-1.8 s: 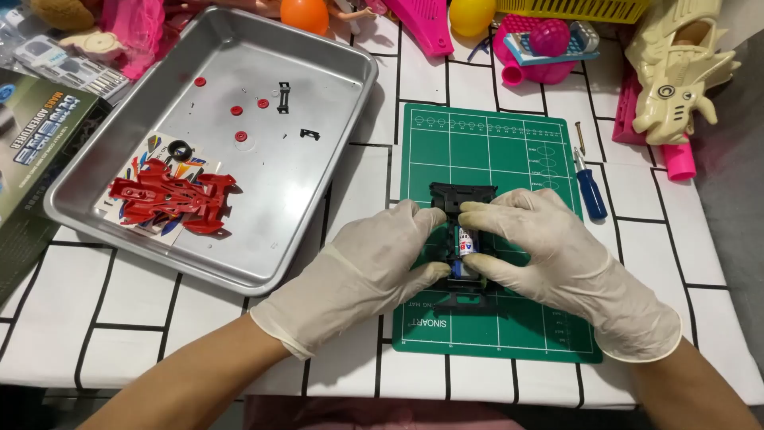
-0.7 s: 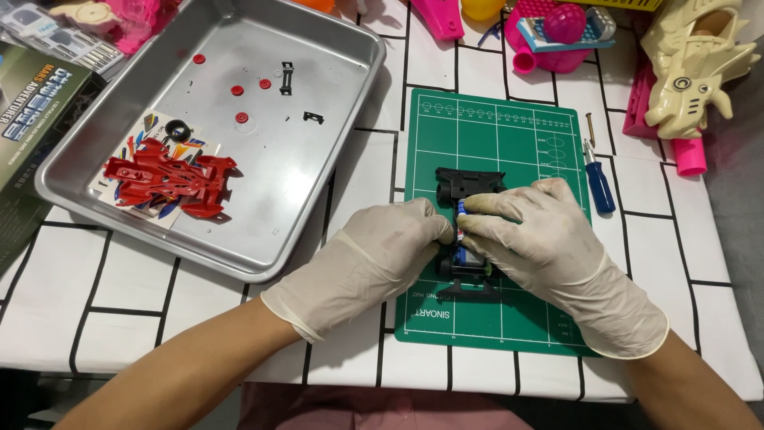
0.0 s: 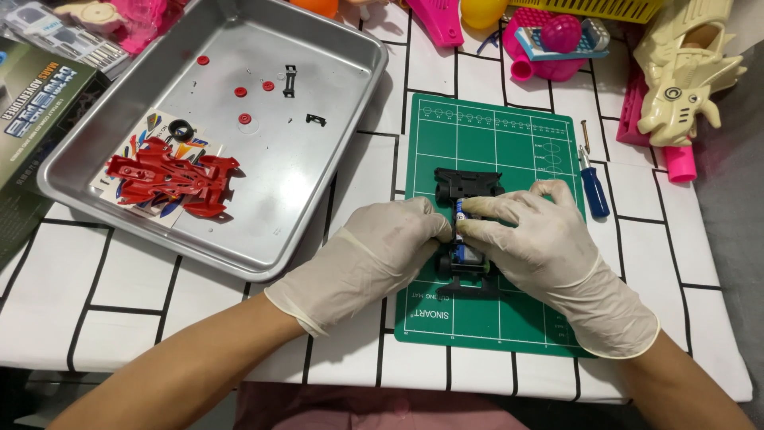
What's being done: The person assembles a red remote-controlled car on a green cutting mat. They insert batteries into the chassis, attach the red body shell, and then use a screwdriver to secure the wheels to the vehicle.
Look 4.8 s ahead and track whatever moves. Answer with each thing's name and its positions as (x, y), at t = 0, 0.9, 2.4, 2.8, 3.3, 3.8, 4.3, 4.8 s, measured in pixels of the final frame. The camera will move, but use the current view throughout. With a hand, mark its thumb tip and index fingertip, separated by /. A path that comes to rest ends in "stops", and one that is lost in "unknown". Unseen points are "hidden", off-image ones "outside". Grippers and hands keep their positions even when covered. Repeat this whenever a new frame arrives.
black toy car chassis: (468, 234) (467, 231) (482, 204) (468, 211) stops
pair of blue and white AA batteries: (462, 223) (465, 220) (484, 196) (469, 206) stops
left hand: (435, 235)/(447, 237) (434, 235)/(449, 240) (463, 207)/(452, 166) (483, 222)/(472, 219) (481, 226)/(470, 221) (480, 230)/(467, 225) (483, 228)/(445, 238) (485, 229)/(468, 231)
right hand: (457, 235)/(459, 222) (466, 227)/(463, 224) (503, 213)/(528, 178) (492, 227)/(519, 193) (489, 228)/(524, 192) (491, 231)/(524, 195) (490, 233)/(522, 197) (500, 220)/(533, 195)

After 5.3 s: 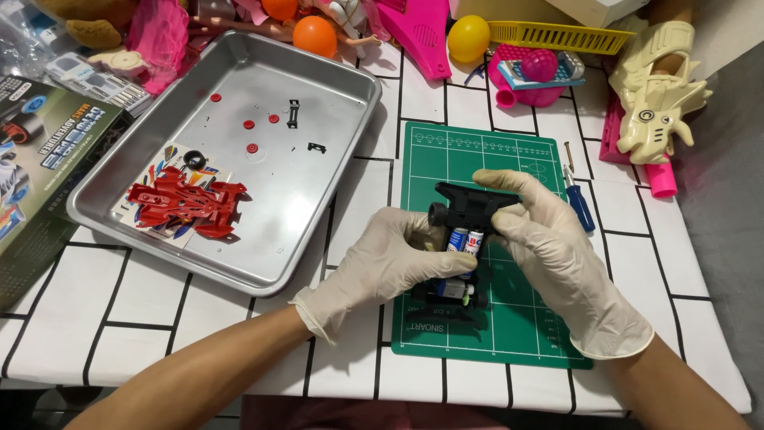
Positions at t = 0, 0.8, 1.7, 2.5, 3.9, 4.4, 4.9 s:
black toy car chassis: (462, 248) (460, 250) (458, 253) (457, 253) (453, 247) (436, 212) (437, 205)
pair of blue and white AA batteries: (463, 245) (462, 244) (460, 244) (457, 249) (459, 224) (436, 210) (439, 203)
black toy car wheel: (195, 160) (195, 160) (195, 160) (191, 153) hidden (495, 235) (482, 237)
left hand: (476, 263)/(461, 260) (472, 262)/(464, 251) (467, 256)/(441, 188) (194, 162)/(189, 155) (464, 246)/(471, 242) (457, 252)/(454, 207) (451, 252)/(463, 190)
right hand: (495, 216)/(478, 178) (485, 219)/(472, 191) (476, 229)/(475, 198) (483, 220)/(474, 197) (459, 255)/(471, 229) (495, 256)/(486, 228) (493, 250)/(484, 222)

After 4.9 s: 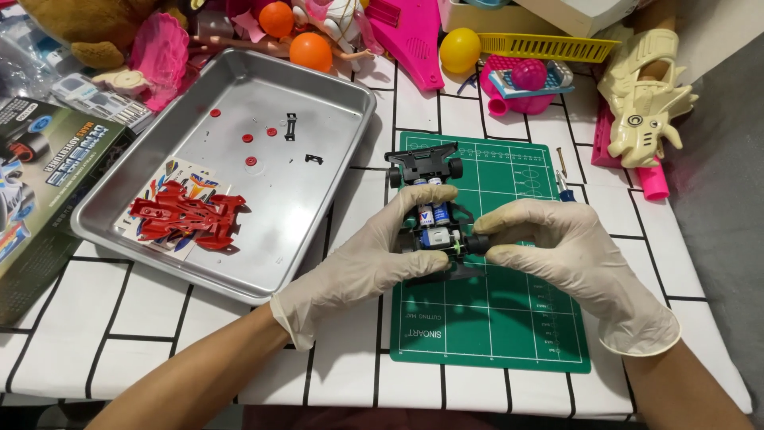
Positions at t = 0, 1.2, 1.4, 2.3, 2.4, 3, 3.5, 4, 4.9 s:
black toy car chassis: (432, 214) (408, 210) (407, 210) (405, 213) (405, 214) (408, 212) (438, 232) (449, 250) (448, 255)
pair of blue and white AA batteries: (433, 211) (408, 206) (407, 206) (406, 209) (406, 209) (407, 201) (438, 227) (449, 248) (448, 249)
black toy car wheel: (477, 244) (441, 252) (439, 253) (435, 255) (435, 256) (439, 255) (465, 280) (466, 286) (469, 296)
left hand: (445, 259)/(457, 198) (396, 200)/(430, 204) (395, 202)/(427, 206) (396, 208)/(427, 216) (397, 210)/(428, 218) (409, 214)/(425, 211) (442, 240)/(408, 218) (468, 268)/(446, 209) (466, 265)/(460, 246)
right hand: (489, 256)/(480, 229) (448, 260)/(445, 240) (443, 261)/(442, 242) (441, 262)/(436, 246) (439, 263)/(436, 246) (439, 261)/(436, 245) (508, 202)/(502, 165) (468, 226)/(472, 195) (464, 226)/(466, 200)

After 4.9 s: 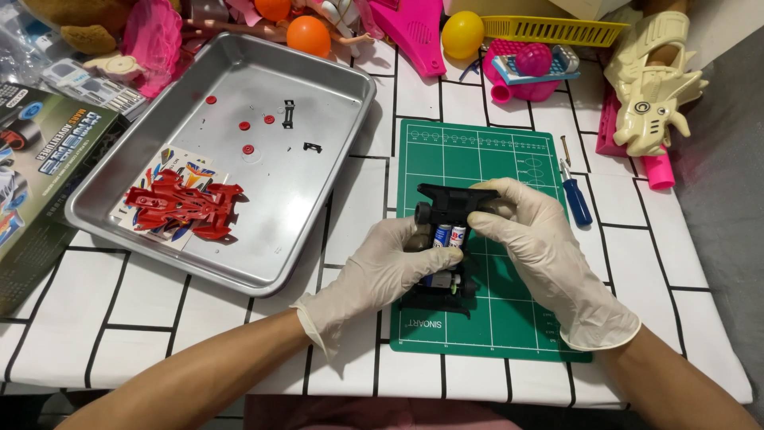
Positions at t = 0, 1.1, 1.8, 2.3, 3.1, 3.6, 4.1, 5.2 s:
black toy car wheel: (469, 288) (469, 288) (469, 289) (473, 292) (478, 291) (474, 295) (479, 301) hidden
left hand: (466, 256)/(460, 237) (464, 254)/(459, 237) (468, 254)/(461, 240) (468, 255)/(462, 239) (467, 284)/(466, 239) (467, 244)/(464, 242) (460, 252)/(461, 246) (442, 223)/(453, 224)
right hand: (464, 216)/(467, 190) (465, 214)/(466, 190) (466, 213)/(463, 191) (465, 206)/(460, 190) (463, 206)/(465, 189) (459, 211)/(465, 191) (460, 219)/(464, 198) (448, 236)/(452, 191)

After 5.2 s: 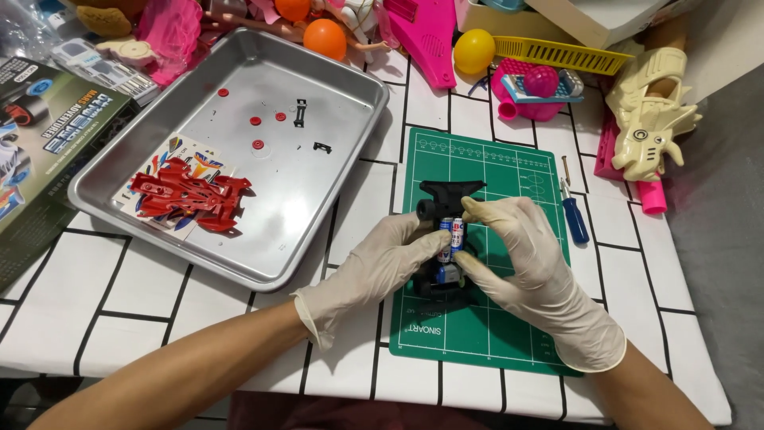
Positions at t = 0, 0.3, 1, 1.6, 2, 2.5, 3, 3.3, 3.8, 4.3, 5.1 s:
black toy car chassis: (446, 245) (448, 248) (446, 251) (446, 254) (442, 261) (448, 271) stops
pair of blue and white AA batteries: (451, 239) (453, 243) (453, 246) (460, 250) (449, 255) (459, 250) (449, 229) (369, 155) (322, 192) (318, 202) (318, 202)
long black plastic clip: (300, 112) (300, 112) (300, 112) (300, 112) (300, 112) (300, 112) (300, 112) (300, 112) (300, 112) (300, 112) (300, 143)
left hand: (452, 233)/(460, 234) (447, 240)/(453, 240) (439, 229)/(436, 253) (446, 231)/(448, 250) (446, 235)/(436, 212) (459, 252)/(465, 204) (442, 246)/(455, 216) (369, 161)/(365, 148) (320, 196)/(301, 188) (289, 142)/(296, 120) (288, 140)/(301, 138)
right hand: (458, 246)/(467, 202) (458, 249)/(461, 197) (450, 251)/(458, 210) (459, 253)/(454, 199) (458, 254)/(452, 232) (464, 254)/(464, 239) (481, 239)/(482, 213) (489, 231)/(488, 214) (480, 239)/(473, 228) stops

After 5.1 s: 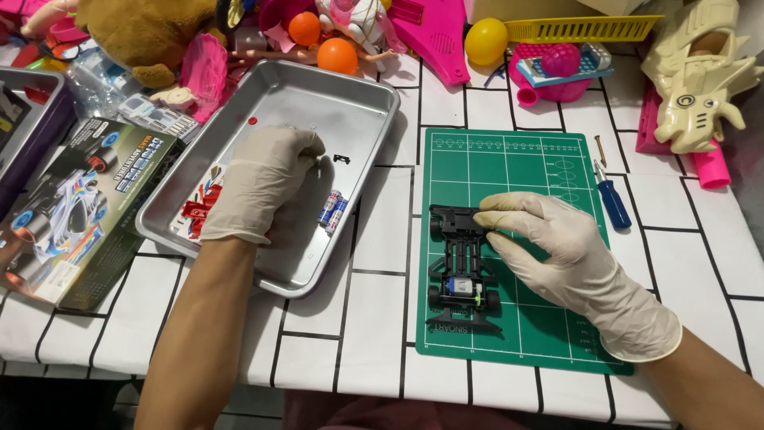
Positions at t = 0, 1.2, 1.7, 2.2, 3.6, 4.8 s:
long black plastic clip: (320, 158) (453, 243) (460, 251) stops
red car body shell: (203, 211) (203, 211) (203, 211) (203, 211) (235, 221) (379, 255)
left hand: (307, 157)/(319, 153) (438, 247)/(452, 219) (434, 271)/(457, 240) (436, 268)/(455, 248) (273, 227)/(268, 197) (372, 203)/(390, 177)
right hand: (490, 234)/(480, 221) (478, 253)/(472, 244) (475, 258)/(466, 249) (479, 253)/(469, 249) (491, 243)/(484, 234) (468, 292)/(468, 245)

